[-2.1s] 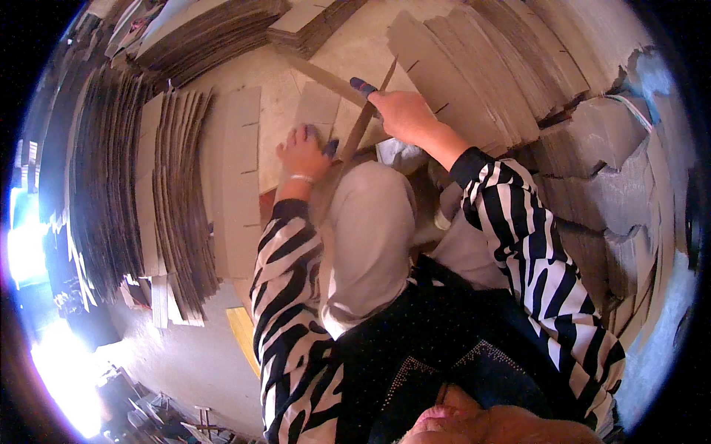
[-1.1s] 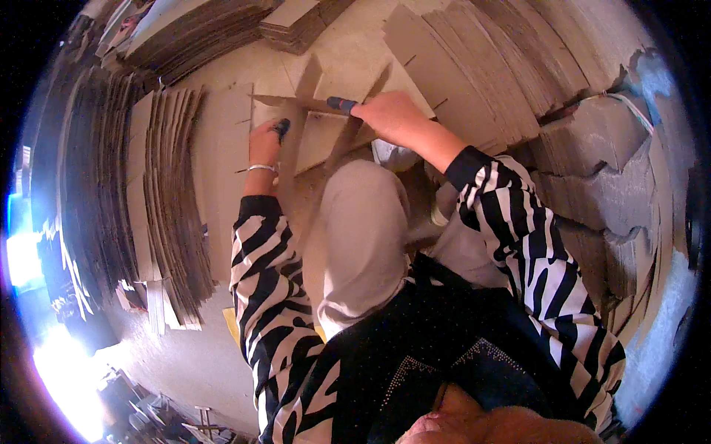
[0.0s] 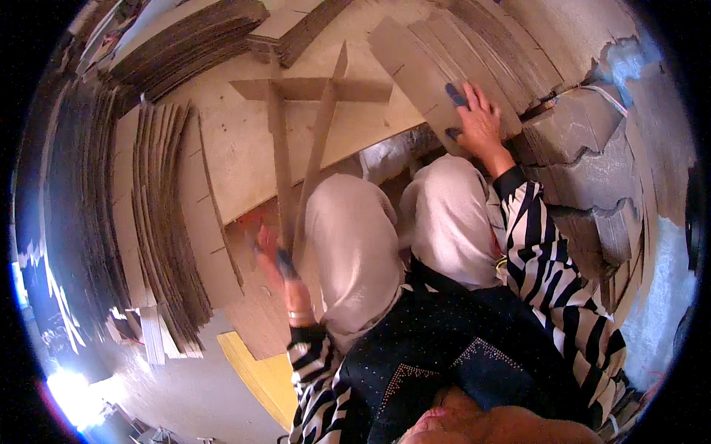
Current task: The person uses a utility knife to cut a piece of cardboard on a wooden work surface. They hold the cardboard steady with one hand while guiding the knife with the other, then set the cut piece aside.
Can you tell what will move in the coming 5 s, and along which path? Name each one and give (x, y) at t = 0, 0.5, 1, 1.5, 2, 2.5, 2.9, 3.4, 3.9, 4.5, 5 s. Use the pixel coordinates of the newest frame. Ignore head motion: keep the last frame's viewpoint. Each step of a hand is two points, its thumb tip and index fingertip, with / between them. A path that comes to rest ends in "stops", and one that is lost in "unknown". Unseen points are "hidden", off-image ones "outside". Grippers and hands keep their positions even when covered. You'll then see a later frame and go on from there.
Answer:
short slotted cardboard strip: (311, 90) (308, 83) (312, 90) (312, 86) (324, 66) (329, 71) (327, 67) (330, 63) (332, 66) (324, 68) (324, 66)
long slotted cardboard strip: (280, 155) (263, 152) (254, 175) (286, 149) (278, 110) (283, 99) (273, 112) (257, 128) (253, 132) (258, 120) (263, 115)
long slotted cardboard strip: (318, 144) (300, 138) (275, 180) (315, 132) (312, 111) (327, 103) (329, 109) (318, 118) (313, 133) (310, 130) (316, 124)
short slotted cardboard strip: (420, 80) (430, 68) (218, 194) (415, 76) (427, 65) (281, 153) (271, 178) (267, 177) (272, 174) (290, 178) (288, 173)
short slotted cardboard strip: hidden hidden hidden hidden hidden hidden hidden hidden (452, 92) (452, 92) (456, 46)
left hand: (278, 250)/(261, 233) (220, 212)/(216, 204) (232, 213)/(226, 193) (266, 201)/(267, 194) (256, 173)/(259, 158) (239, 193)/(227, 172) (232, 178)/(229, 168) (280, 200)/(275, 189) (285, 200)/(283, 191) (245, 167)/(235, 145) (239, 152)/(230, 143)
right hand: (461, 123)/(461, 99) (451, 96)/(454, 87) (318, 154)/(324, 141) (445, 95)/(449, 76) (441, 98)/(445, 80) (338, 163)/(339, 152) (337, 172)/(329, 162) (318, 164)/(308, 157) (323, 182)/(308, 172) (344, 177)/(340, 159) (482, 93)/(481, 76)

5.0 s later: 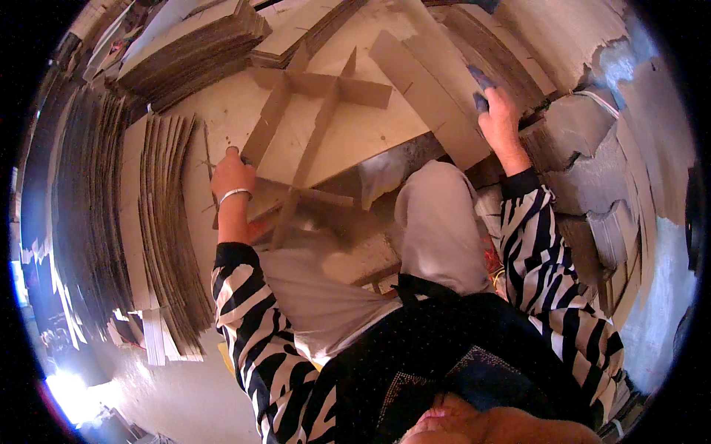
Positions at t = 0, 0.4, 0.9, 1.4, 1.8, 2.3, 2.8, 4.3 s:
short slotted cardboard strip: (320, 85) (317, 86) (314, 87) (290, 73) hidden hidden hidden hidden
long slotted cardboard strip: (262, 133) (259, 139) (252, 145) (299, 125) (313, 174) (80, 188) (122, 208) hidden
long slotted cardboard strip: (313, 142) (307, 162) (303, 165) (314, 125) hidden hidden hidden hidden
short slotted cardboard strip: (444, 61) (304, 101) (284, 131) hidden hidden hidden hidden hidden
short slotted cardboard strip: hidden hidden hidden (454, 95) (436, 84) (420, 60) (298, 110) (277, 135)
long slotted cardboard strip: hidden hidden hidden hidden hidden (196, 232) (196, 232) (301, 194)
left hand: (240, 169)/(232, 160) (245, 164)/(241, 157) (241, 168)/(236, 160) (301, 178)/(290, 162) (294, 171)/(292, 144) (118, 263)/(102, 242) (165, 256)/(149, 241) (274, 170)/(268, 160)
right hand: (472, 106)/(470, 90) (346, 105)/(343, 93) (348, 142)/(334, 136) (327, 165)/(318, 150) (455, 132)/(459, 105) (464, 102)/(468, 94) (359, 112)/(352, 101) (337, 148)/(326, 139)

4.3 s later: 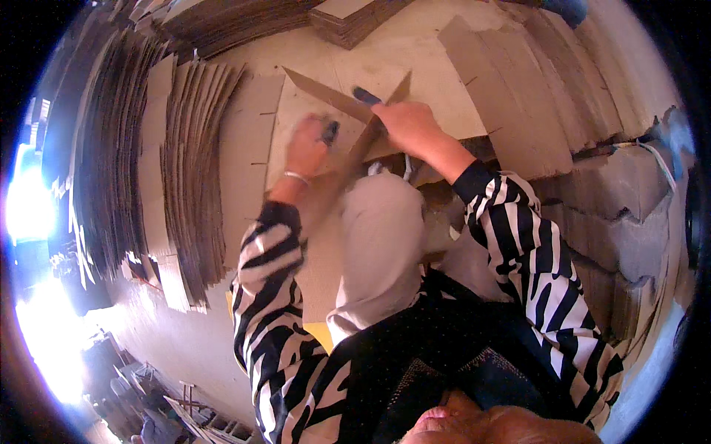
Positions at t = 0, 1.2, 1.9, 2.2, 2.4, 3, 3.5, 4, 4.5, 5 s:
short slotted cardboard strip: (339, 100) (327, 108) (354, 83) (354, 83) (362, 86) (409, 100) (411, 83) (413, 68) (416, 76) (417, 64)
long slotted cardboard strip: (351, 164) (351, 160) (351, 131) (351, 131) (351, 127) (378, 120) (364, 137) (317, 169) (317, 171) (386, 123)
long slotted cardboard strip: (250, 155) (300, 145) (345, 120) (313, 124) (314, 111) (344, 96) (344, 104) (360, 67) (281, 124) (333, 86)
short slotted cardboard strip: (489, 94) (489, 94) (500, 95) (490, 87) (497, 91) (499, 65) (413, 81) (330, 131) (325, 124) (325, 118)
left hand: (326, 130)/(322, 119) (291, 134)/(295, 121) (299, 211)/(295, 186) (290, 202)/(287, 180) (278, 182)/(279, 172) (311, 165)/(309, 151) (318, 121)/(306, 104) (283, 130)/(283, 126) (312, 150)/(309, 142) (314, 146)/(317, 133)
right hand: (397, 124)/(387, 112) (389, 119)/(376, 110) (528, 130)/(531, 109) (530, 115)/(530, 101) (529, 116)/(529, 103) (529, 92)/(533, 88) (462, 107)/(466, 99) (361, 119)/(360, 109) (349, 115)/(341, 103) (385, 164)/(371, 149)

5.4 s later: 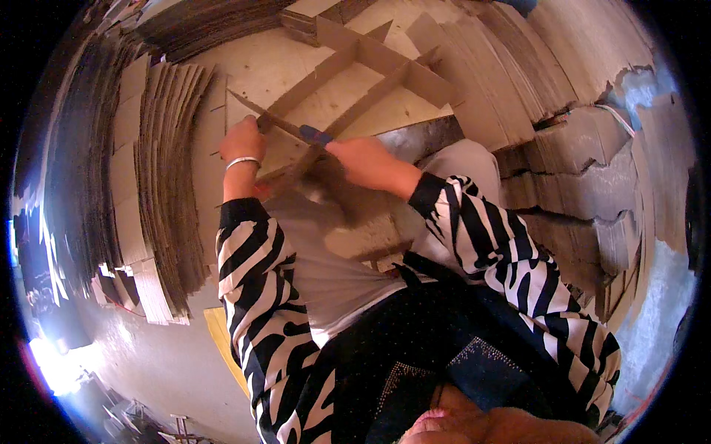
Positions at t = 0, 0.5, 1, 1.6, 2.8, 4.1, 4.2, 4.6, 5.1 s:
long slotted cardboard strip: (294, 94) (310, 84) (297, 95) (296, 94) (311, 90) (110, 160) (110, 160) hidden hidden
short slotted cardboard strip: (287, 128) (315, 143) (305, 151) (306, 153) (320, 175) hidden hidden hidden hidden
short slotted cardboard strip: (461, 83) (475, 80) (354, 70) (341, 82) (340, 97) hidden hidden hidden hidden
short slotted cardboard strip: hidden hidden hidden hidden (466, 85) (349, 61) (346, 77) (328, 87) (297, 88)
long slotted cardboard strip: hidden hidden hidden hidden hidden (187, 181) (187, 181) (230, 128) (282, 124)
left hand: (250, 136)/(247, 129) (266, 115)/(256, 94) (274, 118)/(271, 102) (273, 119)/(269, 114) (296, 138)/(282, 125) (148, 215)/(140, 201) (190, 180)/(182, 166) (256, 166)/(235, 148) (275, 156)/(274, 152)
right hand: (344, 167)/(329, 153) (486, 119)/(493, 96) (412, 88)/(411, 76) (401, 119)/(396, 108) (377, 125)/(371, 113) (428, 86)/(426, 72) (404, 96)/(399, 82) (386, 119)/(378, 109) (363, 120)/(354, 112)

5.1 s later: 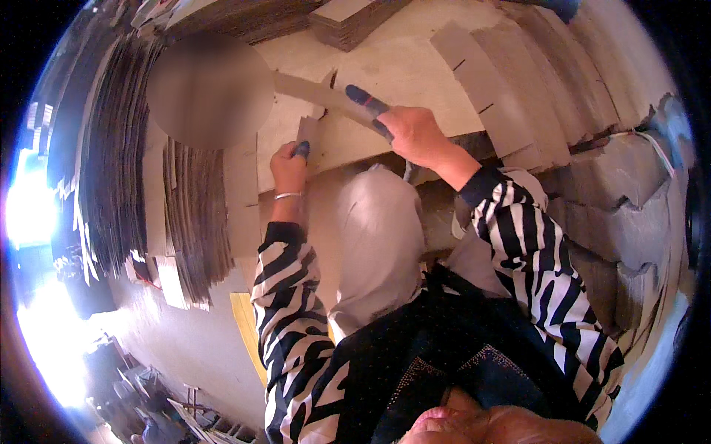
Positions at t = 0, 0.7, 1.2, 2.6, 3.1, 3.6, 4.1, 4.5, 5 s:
short slotted cardboard strip: (324, 97) (310, 94) (332, 98) (320, 95) (335, 100) (348, 84) (364, 79) (362, 68) (369, 65)
long slotted cardboard strip: (307, 139) (313, 135) (344, 133) (303, 138) (312, 128) (312, 126) (304, 138) (297, 129) (283, 140)
long slotted cardboard strip: hidden hidden (357, 131) (358, 152) (366, 147) (359, 142) (355, 132) (338, 130) (322, 164)
short slotted cardboard strip: hidden hidden hidden (481, 96) (481, 96) (481, 96) (480, 93) (419, 70) (307, 143)
left hand: (306, 157)/(306, 153) (301, 137)/(304, 129) (313, 143)/(320, 140) (293, 132)/(300, 120) (305, 127)/(307, 122) (300, 143)/(290, 118) (272, 212)/(259, 198) (276, 168)/(266, 154) (268, 153)/(267, 147)
right hand: (389, 129)/(380, 122) (378, 127)/(364, 115) (378, 133)/(365, 125) (391, 121)/(377, 110) (404, 124)/(390, 114) (403, 105)/(395, 93) (519, 133)/(518, 105) (482, 106)/(485, 93) (377, 143)/(367, 126)

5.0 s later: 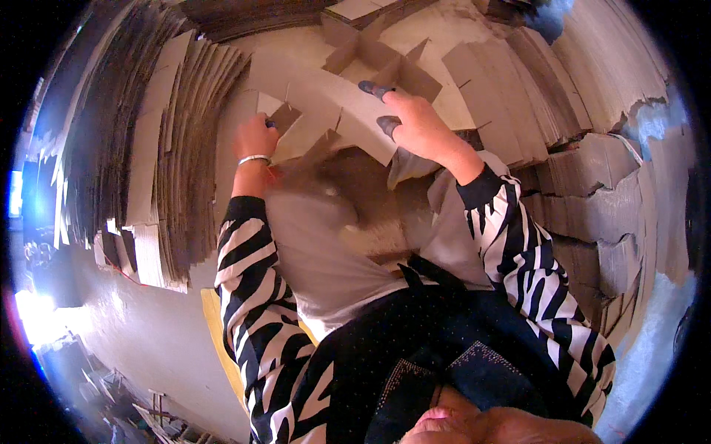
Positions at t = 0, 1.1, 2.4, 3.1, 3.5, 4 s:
long slotted cardboard strip: (284, 118) (303, 93) (315, 93) (327, 76) (318, 82) (309, 89)
long slotted cardboard strip: (320, 147) (364, 104) (366, 111) (371, 104) (353, 119) (349, 120)
short slotted cardboard strip: (328, 102) (317, 115) (338, 121) (331, 139) (335, 135) (327, 141)
short slotted cardboard strip: hidden hidden (497, 104) (507, 90) (372, 60) (349, 71)
left hand: (266, 130)/(265, 124) (318, 148)/(320, 141) (272, 122)/(277, 107) (296, 105)/(294, 90) (293, 104)/(292, 86) (288, 108)/(286, 92)
right hand: (387, 121)/(380, 105) (385, 160)/(377, 149) (400, 153)/(385, 140) (525, 131)/(529, 121) (417, 81)/(415, 69) (402, 107)/(395, 95)

